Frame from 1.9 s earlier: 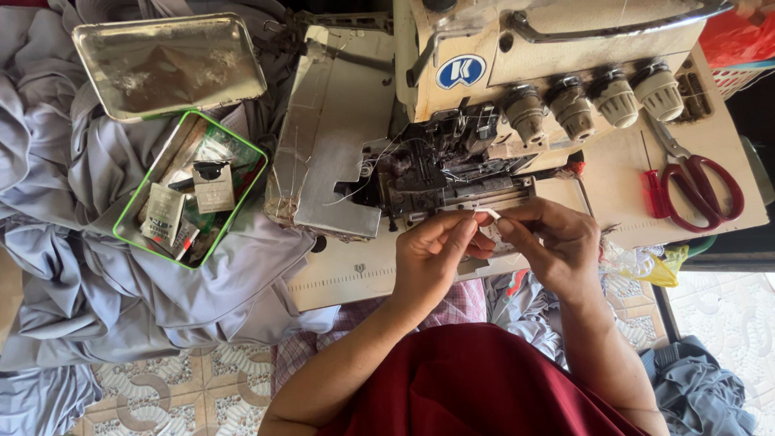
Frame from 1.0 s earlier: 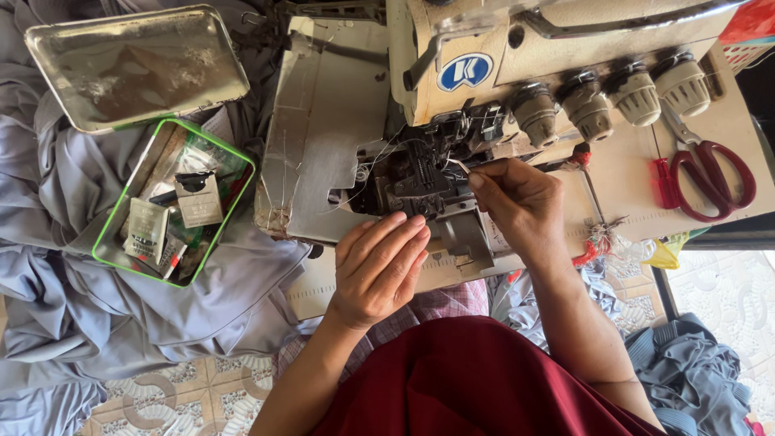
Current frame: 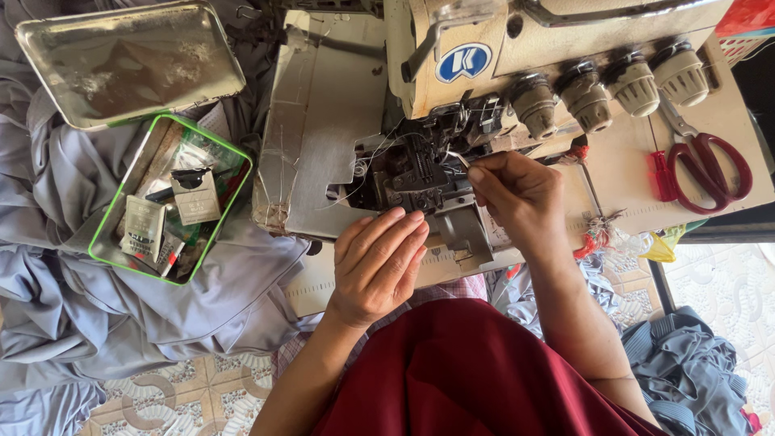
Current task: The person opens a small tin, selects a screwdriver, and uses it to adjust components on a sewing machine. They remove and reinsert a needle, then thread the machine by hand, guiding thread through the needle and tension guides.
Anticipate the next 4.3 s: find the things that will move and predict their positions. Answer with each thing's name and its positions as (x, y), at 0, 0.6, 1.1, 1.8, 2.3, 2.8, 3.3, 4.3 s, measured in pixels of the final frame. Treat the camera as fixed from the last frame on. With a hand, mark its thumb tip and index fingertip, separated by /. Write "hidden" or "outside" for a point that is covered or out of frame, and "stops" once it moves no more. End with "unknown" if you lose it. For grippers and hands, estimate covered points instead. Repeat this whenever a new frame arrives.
curved metal tweezers: (464, 162) (547, 225) (539, 212) (661, 231) (667, 258) (632, 247) (582, 205) (571, 206)
white sewing thread: (443, 156) (459, 193) (493, 249) (583, 222) (526, 178) (576, 204) (531, 206) (505, 202)
left hand: (422, 241)/(425, 224) (499, 258)/(513, 252) (552, 347)/(580, 343) (553, 229)/(577, 216) (514, 170)/(532, 172) (559, 208)/(568, 210) (517, 221)/(524, 221) (511, 219)/(515, 212)
right hand: (475, 170)/(473, 174) (557, 238)/(550, 226) (513, 228)/(492, 221) (609, 224)/(603, 217) (615, 252)/(611, 244) (578, 236)/(590, 207) (536, 202)/(543, 195) (528, 202)/(513, 201)

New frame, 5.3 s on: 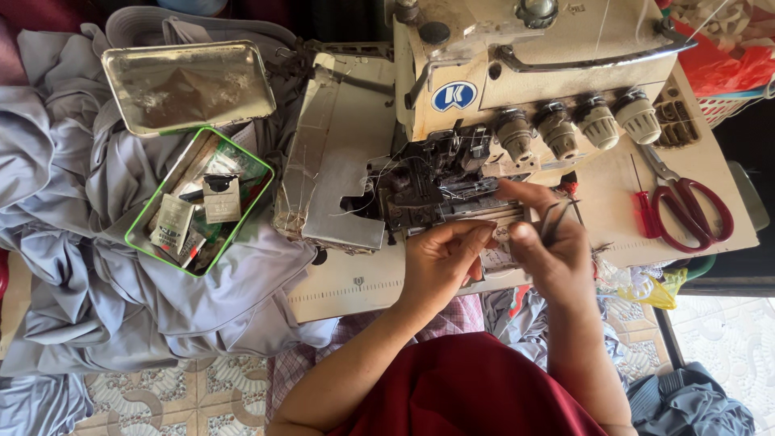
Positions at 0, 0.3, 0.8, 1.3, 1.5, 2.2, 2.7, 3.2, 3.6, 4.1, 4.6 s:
curved metal tweezers: (549, 220) (541, 219) (589, 219) (561, 230) (562, 227) (526, 208) (534, 205) (500, 223) (518, 224) (526, 207) (528, 221)
white sewing thread: (487, 218) (490, 220) (472, 217) (452, 213) (455, 209) (478, 204) (481, 201) (480, 209) (482, 210) (470, 207) (473, 208)
left hand: (486, 236)/(493, 227) (486, 238)/(493, 226) (484, 251)/(492, 258) (439, 233)/(419, 253) (441, 218)/(413, 233) (485, 228)/(495, 217) (479, 224)/(488, 219) (475, 225)/(484, 212) stops
right hand: (515, 223)/(504, 198) (492, 231)/(505, 209) (595, 211)/(550, 207) (565, 239)/(544, 220) (556, 237)/(545, 210) (495, 212)/(487, 207) (541, 224)/(520, 189) (506, 237)/(502, 222) (493, 232)/(501, 207) (490, 212)/(479, 209) (531, 214)/(502, 183)

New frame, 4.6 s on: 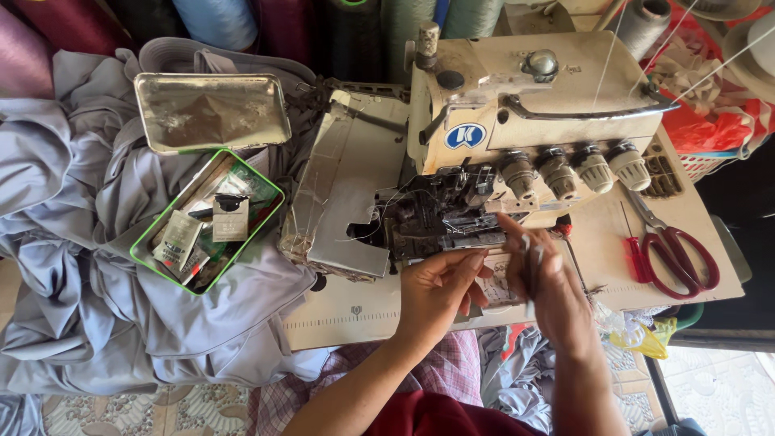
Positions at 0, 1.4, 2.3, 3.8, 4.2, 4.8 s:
curved metal tweezers: (530, 260) (470, 236) (463, 231) (470, 225) stops
white sewing thread: (477, 245) (453, 227) (442, 219) (439, 213) stops
left hand: (475, 263)/(485, 254) (433, 293)/(436, 283) (425, 291)/(434, 280) stops
right hand: (534, 254)/(506, 223) (476, 243)/(472, 236) (468, 237)/(464, 232) (476, 233)/(475, 232) stops

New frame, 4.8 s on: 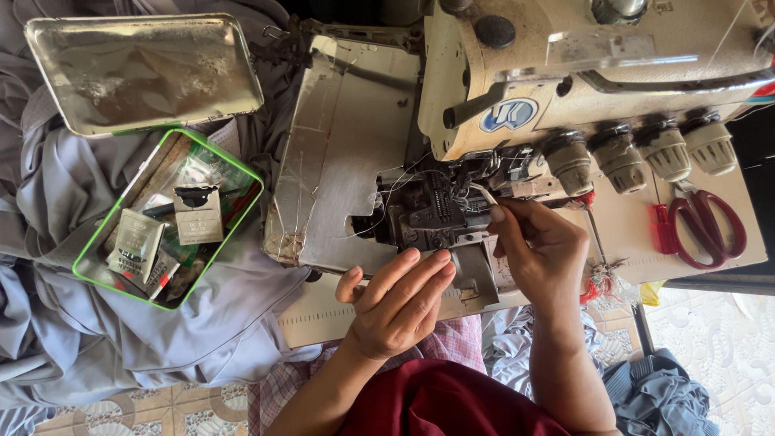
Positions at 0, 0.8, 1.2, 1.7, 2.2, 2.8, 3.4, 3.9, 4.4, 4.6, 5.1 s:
left hand: (443, 279)/(452, 268) (443, 279)/(450, 268) (443, 279)/(450, 266) (443, 279)/(453, 266) (446, 279)/(453, 270) (447, 279)/(453, 270) (447, 279)/(452, 270) (442, 255)/(443, 235) (447, 222)/(450, 204) (445, 221)/(448, 201) (442, 219)/(444, 197)

